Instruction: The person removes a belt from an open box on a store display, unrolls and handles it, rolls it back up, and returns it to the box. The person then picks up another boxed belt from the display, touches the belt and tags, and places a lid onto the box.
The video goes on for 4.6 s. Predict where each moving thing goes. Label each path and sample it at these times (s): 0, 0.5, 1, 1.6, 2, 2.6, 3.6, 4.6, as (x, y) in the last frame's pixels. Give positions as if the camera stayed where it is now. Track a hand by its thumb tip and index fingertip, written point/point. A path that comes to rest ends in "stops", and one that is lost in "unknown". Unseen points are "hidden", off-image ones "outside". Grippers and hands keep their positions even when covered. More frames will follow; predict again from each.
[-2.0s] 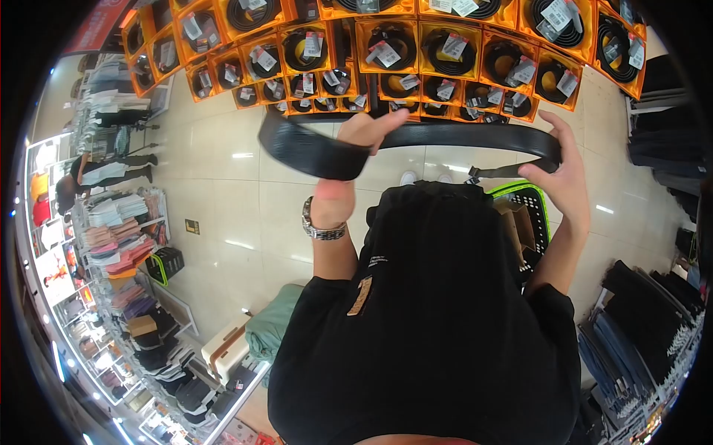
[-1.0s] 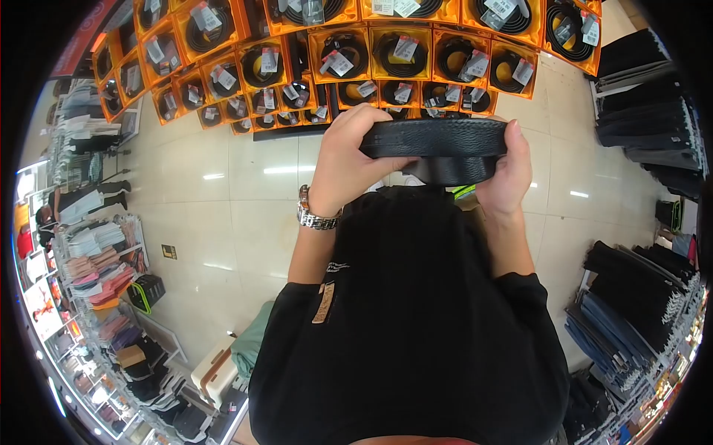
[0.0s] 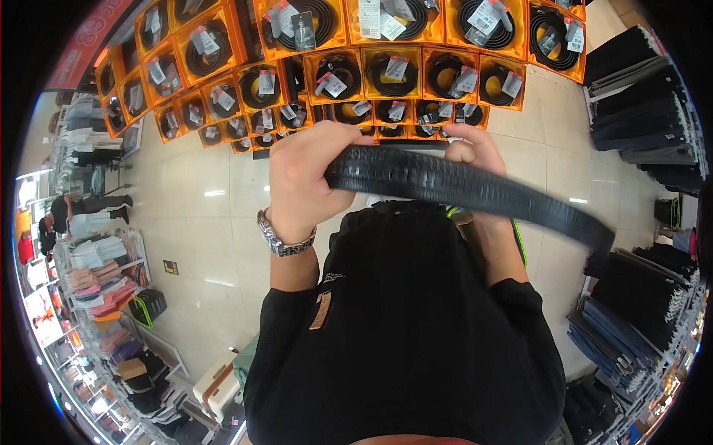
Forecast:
black leather belt with metal buckle and tags: (435, 181) (423, 140) (413, 165) (424, 162) (406, 166) (410, 148) (340, 176) (427, 181)
left hand: (356, 162)/(363, 138) (356, 133)/(336, 83) (313, 157)/(309, 141) (283, 163)/(284, 139) (228, 162)/(218, 142) (237, 168)/(232, 146) (331, 172)/(312, 125) (299, 179)/(298, 160)
right hand: (475, 187)/(442, 133) (496, 128)/(458, 121) (518, 134)/(496, 131) (595, 159)/(568, 155) (585, 164)/(546, 156) (630, 156)/(616, 155) (344, 191)/(337, 163) (570, 215)/(572, 177)

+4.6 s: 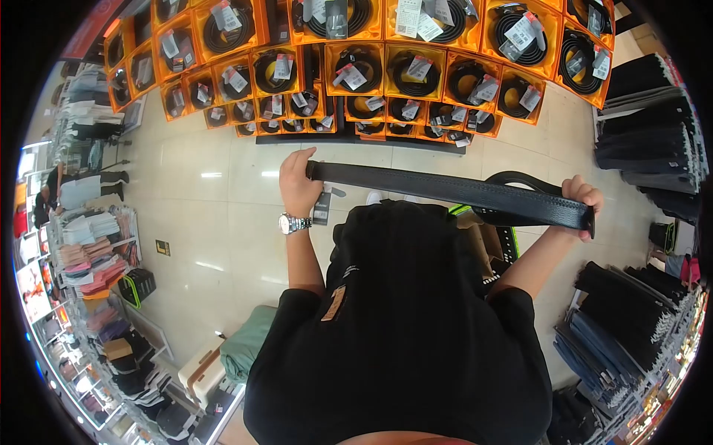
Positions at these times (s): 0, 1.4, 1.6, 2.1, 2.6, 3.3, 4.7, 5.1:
black leather belt with metal buckle and tags: (451, 189) (415, 171) (420, 160) (449, 135) (455, 122) (461, 121) (440, 151) (461, 147)
left hand: (313, 171)/(315, 152) (398, 174)/(408, 130) (379, 173)/(373, 127) (381, 167)/(381, 152) (385, 165)/(399, 151) (333, 155)/(397, 142) (383, 168)/(386, 138) (390, 175)/(397, 143)
right hand: (581, 237)/(588, 202) (408, 179)/(407, 169) (418, 171)/(420, 163) (441, 147)/(442, 140) (449, 135)/(450, 126) (451, 133)/(454, 124) (432, 180)/(443, 134) (447, 165)/(454, 130)

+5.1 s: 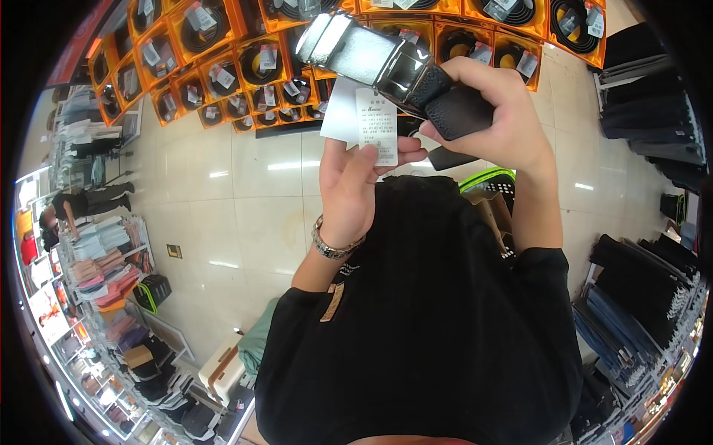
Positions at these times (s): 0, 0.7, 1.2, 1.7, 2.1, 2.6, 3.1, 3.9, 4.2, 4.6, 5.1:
black leather belt with metal buckle and tags: (446, 106) (447, 117) (443, 123) (462, 150) (486, 120) (462, 100) (465, 110) (458, 108) (443, 119) (435, 118) (394, 114)
left hand: (370, 145)/(375, 111) (370, 157)/(379, 125) (355, 154)/(372, 120) (355, 132)/(405, 134) (401, 176)/(416, 141) (397, 163)/(395, 121) (396, 150)/(397, 109) (361, 138)/(395, 122) (370, 134)/(390, 117) (394, 154)/(387, 116) (340, 137)/(349, 122)
right hand: (431, 127)/(433, 87) (437, 143)/(437, 102) (433, 164)/(433, 111) (465, 168)/(453, 129) (474, 147)/(472, 115) (449, 115)/(455, 100) (450, 129)/(454, 107) (441, 124)/(444, 106) (426, 138)/(434, 119) (421, 138)/(430, 123) (377, 135)/(384, 120)

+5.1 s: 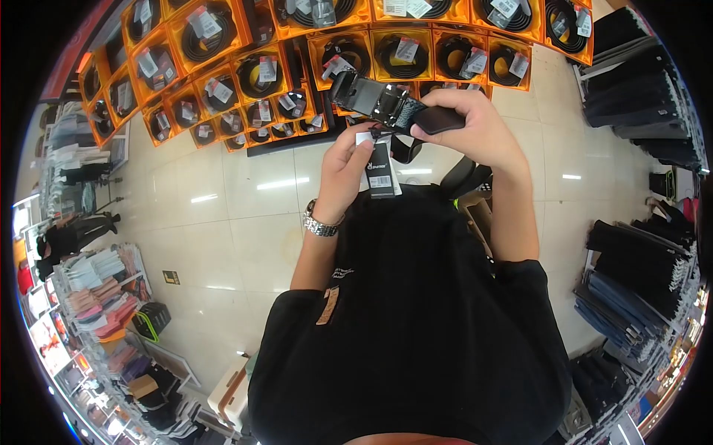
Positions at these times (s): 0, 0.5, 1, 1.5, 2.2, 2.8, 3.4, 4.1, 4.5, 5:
black leather belt with metal buckle and tags: (426, 118) (390, 127) (352, 165) (371, 176) (352, 198) (321, 165) (339, 156) (297, 93) (194, 159) (251, 118)
left hand: (368, 142)/(374, 127) (357, 155)/(352, 135) (316, 132)/(328, 116) (272, 153)/(274, 150) (322, 199)/(347, 179) (199, 200)/(226, 186) (228, 219)/(231, 206) (251, 180)/(254, 170) (276, 162)/(285, 111) (312, 138)/(316, 103)
right hand: (417, 138)/(422, 123) (378, 147)/(381, 130) (356, 180)/(356, 156) (395, 177)/(385, 136) (344, 213)/(335, 185) (450, 165)/(462, 148) (546, 124)/(538, 111) (567, 96)/(577, 82) (450, 132)/(441, 108) (362, 200)/(361, 124)

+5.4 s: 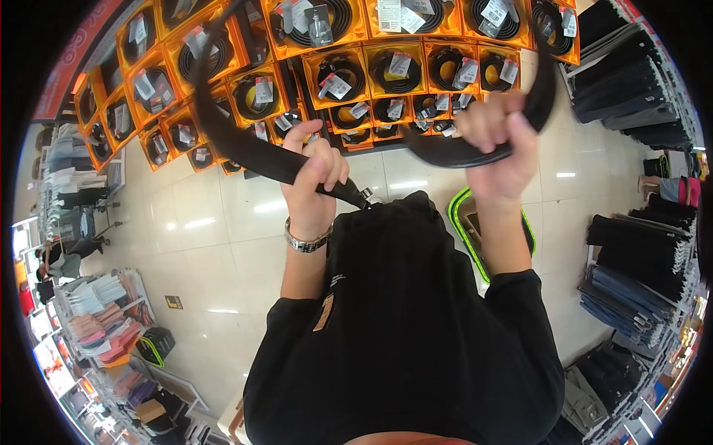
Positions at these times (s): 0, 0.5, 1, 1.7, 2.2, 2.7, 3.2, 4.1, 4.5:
black leather belt with metal buckle and tags: (262, 158) (339, 155) (316, 141) (298, 197) (341, 165) (319, 146) (303, 149) (320, 127) (292, 113)
left hand: (318, 160)/(319, 123) (365, 159)/(354, 129) (277, 141)/(279, 131) (240, 179)/(245, 175) (342, 181)/(333, 152) (304, 153)/(285, 117) (270, 145)/(272, 131) (312, 135)/(315, 128) (268, 111)/(269, 111)
right hand: (510, 122)/(504, 115) (422, 136)/(429, 119) (370, 171)/(367, 140) (408, 162)/(405, 131) (351, 186)/(348, 148) (354, 163)/(356, 140) (356, 178)/(364, 142) (335, 154)/(341, 131) (385, 168)/(385, 148)

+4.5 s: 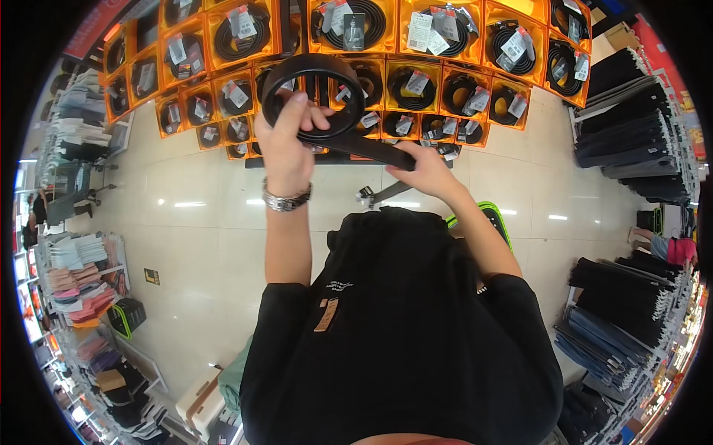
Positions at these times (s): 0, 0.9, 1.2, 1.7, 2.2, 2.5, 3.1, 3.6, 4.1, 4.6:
black leather belt with metal buckle and tags: (317, 103) (456, 119) (440, 113) (427, 141) (443, 151) (464, 123) (435, 124) (444, 156) (445, 117) (439, 151)
left hand: (302, 94)/(302, 95) (447, 129)/(446, 114) (433, 109)/(439, 118) (422, 132)/(422, 123) (444, 141)/(435, 108) (447, 135)/(456, 124) (431, 117)/(429, 120) (438, 154)/(436, 132) (441, 131)/(441, 130) (426, 148)/(424, 146)
right hand: (389, 173)/(392, 155) (475, 143)/(470, 130) (448, 156)/(446, 133) (461, 183)/(459, 153) (459, 173)/(456, 158) (468, 145)/(464, 136) (460, 182)/(460, 159) (460, 183)/(455, 158) (439, 167)/(438, 138) (467, 179)/(463, 147)

